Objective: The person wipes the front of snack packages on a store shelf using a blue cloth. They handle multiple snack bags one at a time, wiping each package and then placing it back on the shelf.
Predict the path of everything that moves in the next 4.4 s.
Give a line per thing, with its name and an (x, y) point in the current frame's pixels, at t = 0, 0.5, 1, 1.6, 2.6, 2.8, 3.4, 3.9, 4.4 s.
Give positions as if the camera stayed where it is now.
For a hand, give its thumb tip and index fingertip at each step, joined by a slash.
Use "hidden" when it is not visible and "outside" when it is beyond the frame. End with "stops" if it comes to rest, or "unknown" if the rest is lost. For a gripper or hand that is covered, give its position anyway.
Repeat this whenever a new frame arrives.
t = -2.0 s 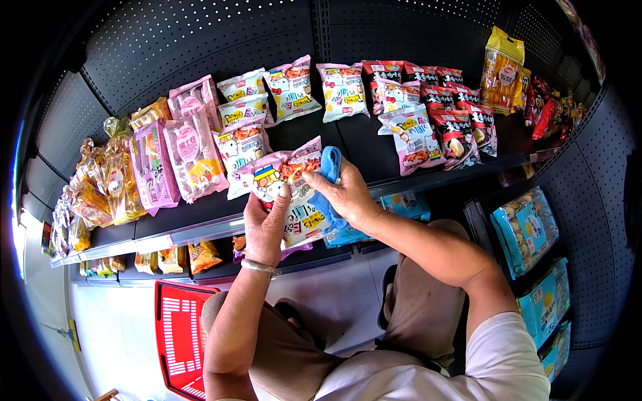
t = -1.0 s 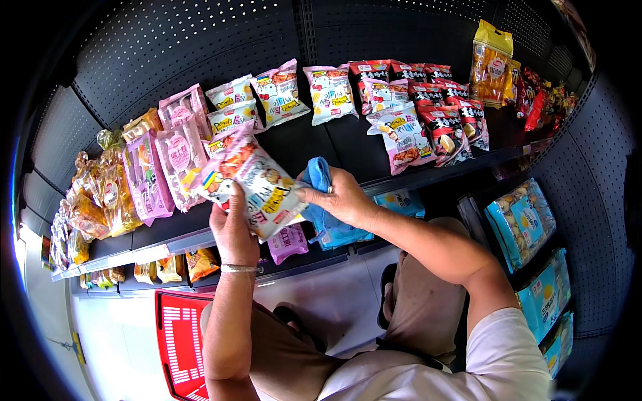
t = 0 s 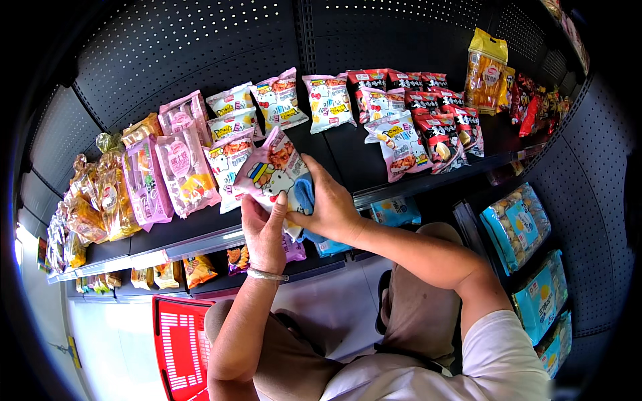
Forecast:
blue cloth: (302, 195) (354, 138) (341, 148) (335, 158) (300, 132) (293, 132) (304, 118) (315, 197) (302, 191)
pink and white Hello Kitty snack bag: (275, 180) (339, 116) (336, 128) (340, 128) stops
pink and white Hello Kitty snack bag: (278, 101) (278, 101) (278, 101) (278, 101) (278, 101) (271, 104) (277, 97) (262, 181) (275, 189)
left hand: (280, 195)/(270, 184) (285, 200)/(278, 192) (282, 203)/(280, 196) (282, 209)/(280, 201) (288, 215)/(286, 205) (288, 215)/(285, 205) (286, 206)/(285, 198) (274, 189)/(268, 176) (290, 197)/(294, 188)
right hand: (288, 213)/(310, 154) (337, 129)/(370, 103) (336, 139)/(354, 108) (335, 148)/(339, 120) (289, 115)/(312, 96) (286, 114)/(307, 99) (304, 109)/(302, 95) (306, 189)/(309, 177) (294, 195)/(297, 153)

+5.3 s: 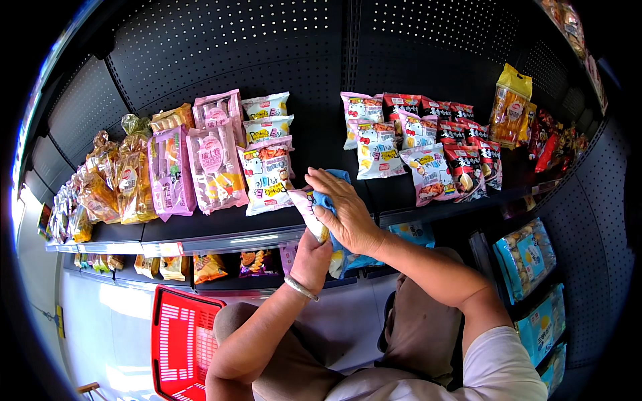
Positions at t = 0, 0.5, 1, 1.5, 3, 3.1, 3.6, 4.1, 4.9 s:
blue cloth: (329, 195) (312, 228) (351, 199) (372, 201) (348, 220) (341, 234) (316, 300) (327, 272) (347, 297)
pink and white Hello Kitty snack bag: (315, 218) (325, 199) (334, 218) (343, 207) (335, 248) (331, 264) (310, 257) (301, 269) (332, 176)
left hand: (331, 236)/(333, 220) (320, 226)/(320, 208) (345, 240)/(332, 208) (336, 245)/(306, 200) (309, 255)/(282, 230) (318, 248)/(304, 228) (269, 259)/(297, 246) (264, 270)/(278, 250) (287, 186)/(282, 179)
right hand: (314, 211)/(310, 177) (308, 267)/(284, 221) (334, 192)/(357, 160) (362, 164)/(344, 173) (329, 191)/(324, 192) (320, 212)/(322, 198) (319, 323)/(289, 300) (309, 273)/(307, 233) (327, 290)/(328, 270)

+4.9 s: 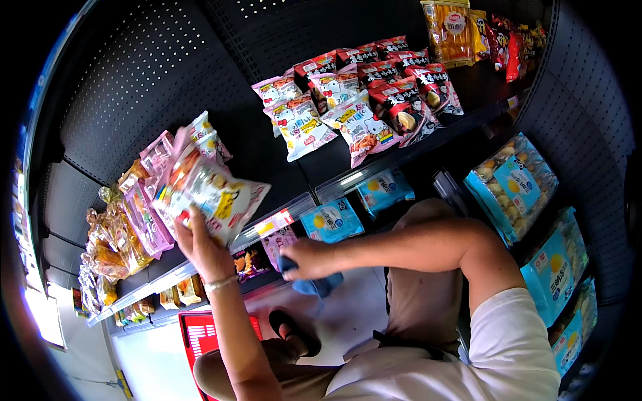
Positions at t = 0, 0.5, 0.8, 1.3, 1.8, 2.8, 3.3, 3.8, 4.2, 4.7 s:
blue cloth: (311, 280) (306, 298) (302, 299) (300, 303) (282, 283) (209, 245) (194, 255) (204, 247) (210, 241) (214, 238)
pink and white Hello Kitty snack bag: (209, 190) (305, 141) (312, 147) stops
left hand: (196, 208)/(197, 201) (292, 143)/(289, 144) (308, 161)/(285, 155) (313, 163)/(288, 155) (264, 197)/(253, 182) (183, 236)/(187, 230) (171, 240)/(177, 237) (170, 247)/(172, 247) (171, 245)/(173, 247) (173, 243)/(177, 246)
right hand: (287, 278)/(286, 259) (306, 296)/(292, 282) (307, 293)/(292, 285) (306, 292)/(296, 288) (285, 287)/(282, 274) (215, 228)/(217, 235) (214, 274)/(211, 226) (227, 238)/(224, 232) (228, 202)/(235, 209) (229, 198)/(233, 203)

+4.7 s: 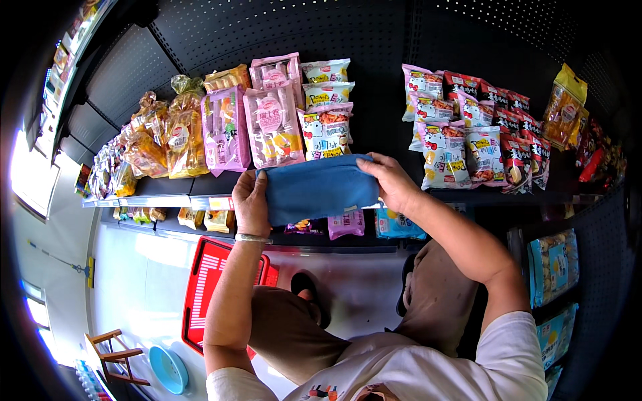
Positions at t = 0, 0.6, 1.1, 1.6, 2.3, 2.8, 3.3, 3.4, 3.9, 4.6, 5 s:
blue cloth: (319, 187) (316, 172) (321, 181) (321, 197) (316, 189) (338, 183) (336, 193) (333, 189) (294, 188) (373, 150) (356, 138)
left hand: (264, 171)/(267, 176) (257, 174)/(258, 173) (266, 175)/(265, 175) (290, 181)/(285, 176) (305, 187)/(303, 166) (322, 198)/(318, 179) (313, 196)/(313, 190) (307, 188)/(309, 183) (310, 191)/(306, 182) (308, 161)/(296, 152) (318, 165)/(306, 156)
right hand: (358, 158)/(355, 164) (360, 152)/(362, 150) (364, 145)/(372, 144) (340, 170)/(344, 170) (337, 163)/(329, 180) (341, 176)/(334, 173) (348, 164)/(337, 167) (348, 163)/(338, 165) (345, 171)/(328, 195) (373, 144)/(367, 147) (351, 145)/(351, 150)

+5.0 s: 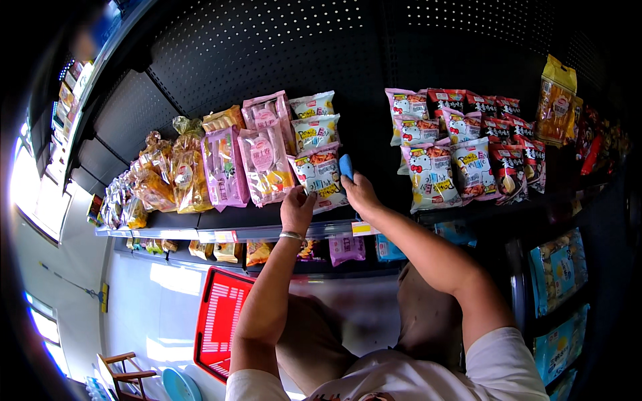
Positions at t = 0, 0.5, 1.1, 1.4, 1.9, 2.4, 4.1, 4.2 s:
blue cloth: (346, 167) (348, 178) (329, 183) (315, 197) (316, 189) (320, 192) (314, 196) (312, 202)
pink and white Hello Kitty snack bag: (319, 178) (315, 193) (307, 199) (297, 189) (309, 195) (306, 198) (295, 209) (292, 210)
left hand: (313, 197)/(301, 189) (314, 199)/(305, 187) (316, 202)/(313, 188) (308, 202)/(306, 187) (332, 209)/(321, 189) (299, 192)/(315, 187) (274, 194)/(300, 181) (272, 194)/(297, 181)
right hand: (341, 176)/(343, 180) (342, 186)/(345, 183) (333, 199)/(330, 171) (316, 226)/(305, 197) (313, 217)/(307, 188) (325, 225)/(315, 197) (315, 219)/(318, 184) (312, 226)/(316, 187)

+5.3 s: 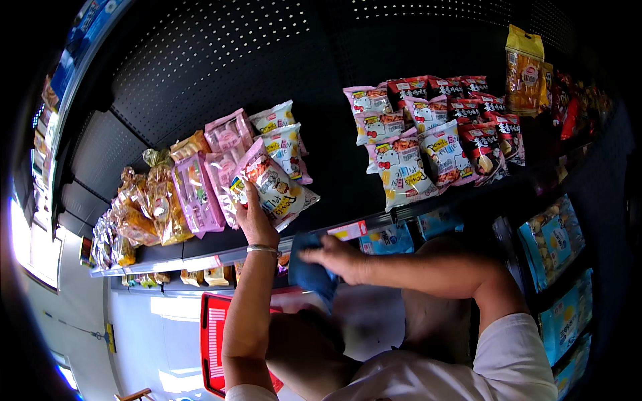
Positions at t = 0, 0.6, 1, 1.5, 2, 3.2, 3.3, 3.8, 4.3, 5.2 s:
blue cloth: (313, 269) (312, 304) hidden hidden hidden (321, 324) (327, 315) hidden hidden hidden
pink and white Hello Kitty snack bag: (271, 187) (320, 119) (327, 122) (328, 120) (320, 128) (325, 121) (331, 121) stops
left hand: (247, 184)/(255, 185) (313, 110)/(304, 119) (320, 112)/(310, 123) (325, 124)/(317, 130) (306, 127)/(304, 132) (329, 134)/(303, 130) (343, 146)/(318, 134) (331, 209)/(324, 183) (326, 212)/(321, 188) (334, 206)/(328, 185)
right hand: (297, 255)/(297, 253) (315, 303)/(308, 293) (314, 300)/(307, 296) (316, 305)/(303, 293) (307, 304)/(305, 295) (341, 325)/(338, 321) (344, 318)/(342, 315) (343, 324)/(344, 321) (330, 319)/(328, 313) (332, 293)/(320, 285)

